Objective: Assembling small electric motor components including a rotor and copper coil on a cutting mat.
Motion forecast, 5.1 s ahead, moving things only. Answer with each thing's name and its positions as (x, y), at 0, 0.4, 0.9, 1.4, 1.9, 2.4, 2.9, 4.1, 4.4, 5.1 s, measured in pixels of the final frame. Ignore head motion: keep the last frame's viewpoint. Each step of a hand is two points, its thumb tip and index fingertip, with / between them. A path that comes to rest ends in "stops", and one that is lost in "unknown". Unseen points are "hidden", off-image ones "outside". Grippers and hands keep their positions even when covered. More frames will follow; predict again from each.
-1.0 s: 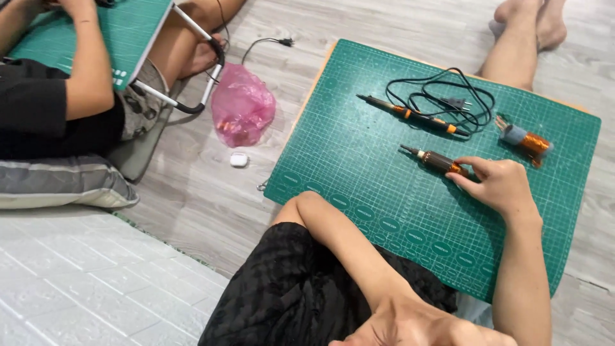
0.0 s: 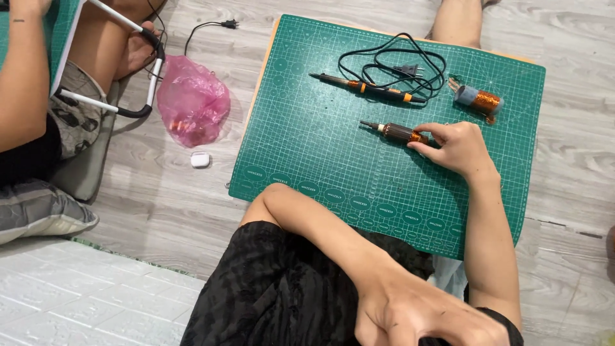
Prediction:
motor rotor with copper windings: (400, 134) (400, 134) (401, 129) (397, 141) (404, 130) (405, 129) (407, 132) (409, 130) (410, 130) (414, 127)
left hand: outside (413, 338)/outside (441, 330)/(422, 296) (479, 270)/(459, 246) (446, 14)/(453, 8) (433, 29)/(424, 11) (399, 114)/(411, 110) (415, 111)/(410, 112) (415, 106)/(413, 111) (407, 115)/(418, 101)
right hand: (415, 143)/(420, 129) (416, 142)/(420, 130) (415, 141)/(421, 128) (413, 154)/(416, 142) (420, 142)/(424, 129) (421, 140)/(425, 127) (419, 141)/(424, 128) (421, 137)/(424, 127) (422, 137)/(425, 125) (426, 136)/(426, 121)

